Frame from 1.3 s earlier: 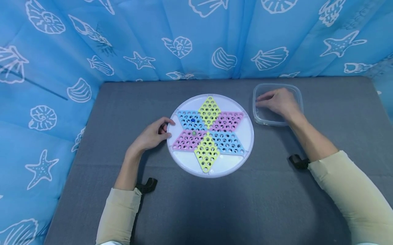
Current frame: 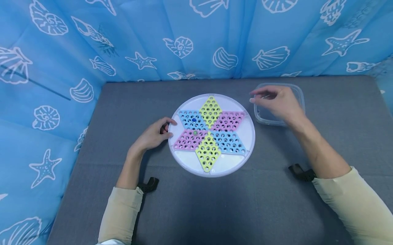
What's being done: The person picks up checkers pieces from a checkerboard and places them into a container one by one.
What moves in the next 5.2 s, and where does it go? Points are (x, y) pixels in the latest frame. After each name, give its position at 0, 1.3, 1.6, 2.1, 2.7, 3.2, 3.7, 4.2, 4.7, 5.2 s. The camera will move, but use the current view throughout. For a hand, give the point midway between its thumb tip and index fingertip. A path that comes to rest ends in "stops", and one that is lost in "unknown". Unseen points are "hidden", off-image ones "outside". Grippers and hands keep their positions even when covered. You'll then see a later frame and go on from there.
green glass marble: (195, 133) (195, 133) (195, 133) (195, 133) (195, 133) (195, 133) (198, 134) (203, 138) (214, 127) (231, 119)
right hand: (255, 97) (212, 126) (206, 130) (203, 132) (197, 135) (197, 134) (200, 136) (205, 139) (217, 129) (233, 120)

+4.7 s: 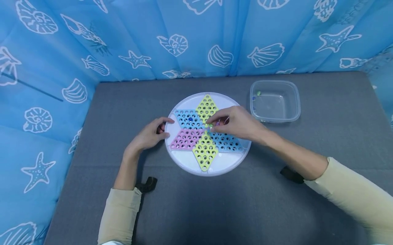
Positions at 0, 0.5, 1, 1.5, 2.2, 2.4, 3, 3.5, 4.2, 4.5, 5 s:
green glass marble: (211, 126) (227, 117) (253, 93) (268, 85) (264, 91) (262, 93) (258, 97) (255, 100) (262, 110) stops
right hand: (214, 127) (229, 118) (257, 94) (271, 86) (268, 91) (266, 92) (263, 97) (263, 99) (265, 92) (262, 88) (245, 91)

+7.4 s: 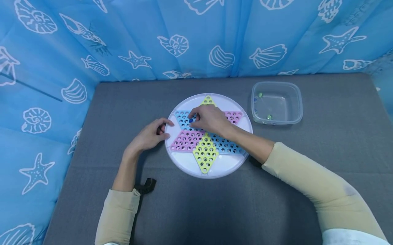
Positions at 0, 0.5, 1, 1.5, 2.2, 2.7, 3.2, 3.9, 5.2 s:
blue glass marble: (191, 120) (191, 120) (194, 123) (200, 127) (214, 123) (231, 111) (247, 102) (260, 95) (260, 100)
right hand: (193, 122) (193, 121) (196, 125) (204, 129) (220, 123) (234, 113) (249, 103) (262, 95) (265, 101)

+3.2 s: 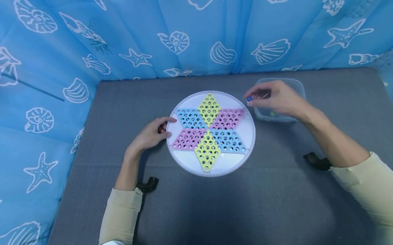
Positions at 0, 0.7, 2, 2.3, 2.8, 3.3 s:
blue glass marble: (249, 99) (262, 91) (263, 97) (262, 97) (261, 98) hidden
right hand: (251, 100) (265, 92) (268, 98) (267, 99) (267, 99) (269, 91)

